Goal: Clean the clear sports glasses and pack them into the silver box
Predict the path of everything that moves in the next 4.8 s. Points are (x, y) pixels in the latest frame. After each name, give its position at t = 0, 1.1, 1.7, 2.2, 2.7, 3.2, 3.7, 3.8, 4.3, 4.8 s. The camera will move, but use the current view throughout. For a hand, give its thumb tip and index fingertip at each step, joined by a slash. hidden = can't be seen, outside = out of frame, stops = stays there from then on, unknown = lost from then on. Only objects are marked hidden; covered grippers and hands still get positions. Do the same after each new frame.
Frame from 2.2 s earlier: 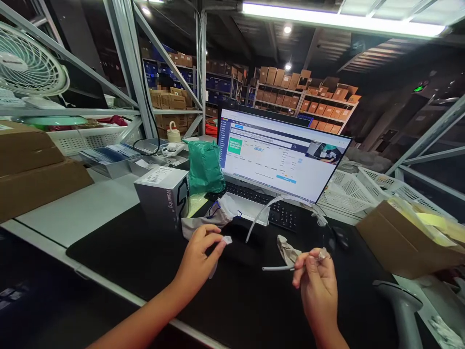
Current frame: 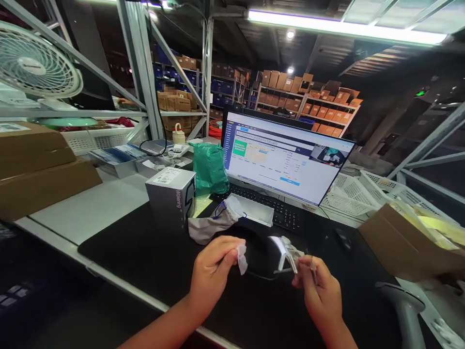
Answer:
clear sports glasses: (280, 254) (263, 272) (275, 273) (280, 268) (285, 238) (283, 246) (280, 251) (279, 252) (284, 253) (293, 252)
crumpled white tissue: (448, 333) (448, 333) (448, 333) (448, 333) (378, 299) (302, 262) (287, 260) (283, 263) (285, 278) outside
left hand: (235, 250)/(245, 249) (248, 270)/(244, 256) (266, 280)/(265, 253) (278, 271)/(266, 253) (281, 241)/(272, 229) (276, 253)/(274, 235) (274, 259)/(274, 241) (273, 261)/(274, 242) (273, 264)/(274, 243) unknown
right hand: (302, 266)/(297, 265) (303, 269)/(290, 259) (294, 259)/(291, 261) (319, 266)/(315, 247) (436, 282)/(449, 285) (312, 277)/(323, 270) (289, 271)/(298, 263) (283, 272)/(296, 261) (286, 284)/(308, 279) outside

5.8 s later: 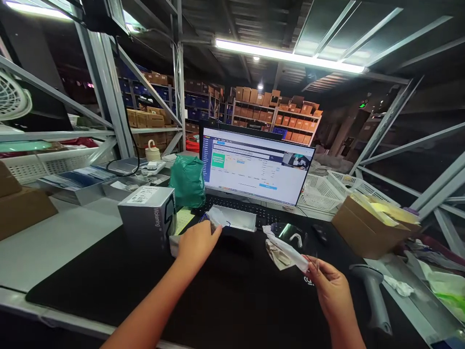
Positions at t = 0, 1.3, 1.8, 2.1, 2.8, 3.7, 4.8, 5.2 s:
clear sports glasses: (288, 246) (255, 296) (248, 288) (248, 284) (250, 284) (248, 242) (254, 256) (252, 252)
gray drawstring pouch: (207, 223) (243, 240) (235, 238) (232, 239) (231, 247) (217, 236) stops
beige cleaning cloth: (279, 256) (279, 256) (279, 256) (279, 256) (279, 256) (298, 258) (267, 274) (277, 281)
left hand: (217, 226)/(209, 237) (234, 258)/(238, 260) (234, 263)/(233, 272) (231, 268)/(230, 279) (225, 277)/(246, 243) (239, 251)/(233, 235) (239, 260)/(237, 252) (239, 257)/(235, 247)
right hand: (308, 264)/(303, 258) (274, 327)/(271, 319) (269, 323)/(260, 306) (261, 303)/(259, 299) (264, 290)/(261, 284) (298, 251)/(294, 251) (254, 276)/(262, 266) (280, 274)/(283, 274)

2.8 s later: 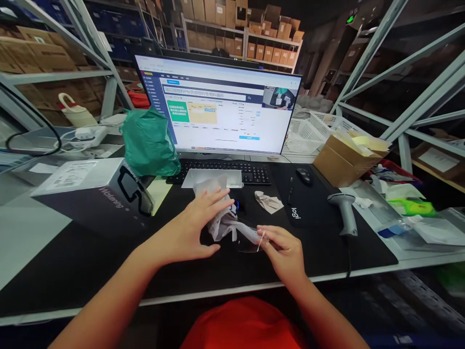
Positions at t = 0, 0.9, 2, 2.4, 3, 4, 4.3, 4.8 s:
clear sports glasses: (243, 236) (234, 200) (244, 211) (241, 209) (240, 207) (236, 215) (234, 219) (230, 237)
gray drawstring pouch: (217, 208) (199, 202) (197, 203) (194, 203) (193, 203) (197, 205) (195, 203) (207, 219)
beige cleaning cloth: (268, 202) (287, 203) (260, 226) (269, 227) (251, 223) (273, 202) stops
left hand: (216, 236)/(233, 202) (227, 211)/(216, 197) (228, 219)/(225, 212) (228, 215)/(222, 208) (226, 217)/(221, 207) (222, 220)/(220, 204) (218, 218)/(217, 198) (192, 216)/(201, 214)
right hand: (258, 237)/(254, 233) (286, 197)/(282, 197) (246, 231)/(253, 219) (272, 220)/(274, 219) (247, 224)/(248, 215) (258, 211)/(252, 196) (259, 215)/(254, 208) (254, 249)/(247, 240)

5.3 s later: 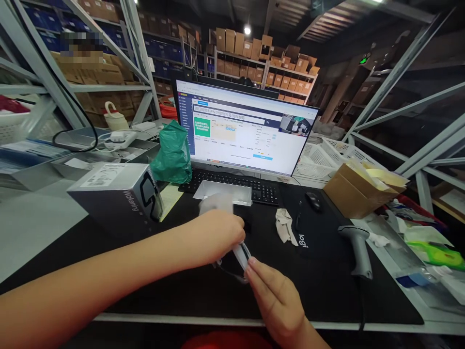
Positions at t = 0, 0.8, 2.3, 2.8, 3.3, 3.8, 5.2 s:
gray drawstring pouch: (218, 208) (229, 221) (209, 241) (232, 237) (222, 234) (219, 178) (208, 243)
black glasses case: (234, 214) (234, 214) (234, 214) (234, 214) (234, 214) (234, 214) (215, 256)
left hand: (231, 237)/(228, 246) (223, 246)/(219, 258) (188, 273)/(162, 292) (199, 241)/(201, 247) (212, 241)/(213, 230) (201, 265)/(215, 260) (209, 265)/(205, 245)
right hand: (258, 287)/(249, 271) (252, 281)/(247, 277) (267, 239)/(258, 234) (296, 228)/(292, 224) (234, 239)/(219, 217) (213, 170)/(231, 140) (207, 281)/(207, 244)

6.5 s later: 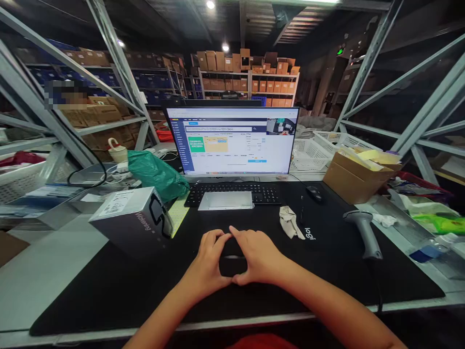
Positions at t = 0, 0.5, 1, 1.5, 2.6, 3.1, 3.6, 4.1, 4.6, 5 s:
black glasses case: (233, 258) (227, 258) (224, 258) (236, 261) (249, 264) (243, 253) (270, 192) (235, 220) stops
silver box base: (226, 201) (226, 201) (226, 201) (226, 201) (226, 201) (226, 201) (224, 209) (233, 224) stops
left hand: (227, 273)/(229, 237) (198, 271)/(204, 261) (195, 254)/(196, 273) (235, 259)/(239, 244) (224, 302)/(238, 241) (223, 272)/(237, 230) (207, 223)/(209, 227) (211, 242)/(208, 245) (173, 224)/(156, 212) (138, 222)/(99, 213)
right hand: (236, 282)/(231, 225) (249, 270)/(233, 239) (244, 272)/(227, 243) (228, 257)/(216, 247) (267, 228)/(258, 235) (248, 253)/(250, 213) (288, 180)/(290, 175) (246, 211)/(254, 217) (250, 221)/(262, 227) (258, 222)/(264, 220)

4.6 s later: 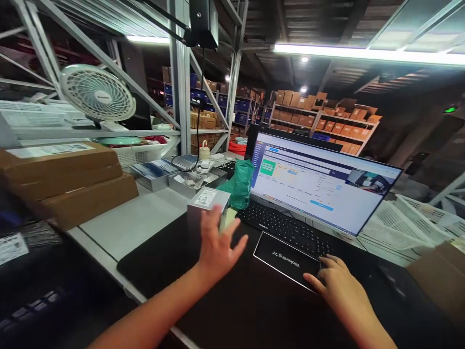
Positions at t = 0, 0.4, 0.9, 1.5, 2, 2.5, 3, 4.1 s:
black glasses case: (287, 260) (287, 260) (304, 266) (314, 303) hidden hidden hidden hidden
silver box base: (287, 264) (287, 264) (300, 277) (313, 313) (335, 307) hidden hidden hidden
silver box lid with glasses picture: (207, 215) (207, 213) (219, 227) (242, 255) (299, 290) (304, 299) (279, 265) (276, 271)
left hand: (242, 236)/(239, 220) (216, 218)/(198, 198) (197, 217)/(201, 218) (224, 245)/(217, 246) outside/(278, 309) outside/(300, 325) (246, 254)/(242, 231) (265, 222)/(264, 213)
right hand: (305, 273)/(319, 290) (317, 282)/(325, 283) (318, 302)/(339, 261) outside/(334, 285) (326, 336)/(327, 269) unknown

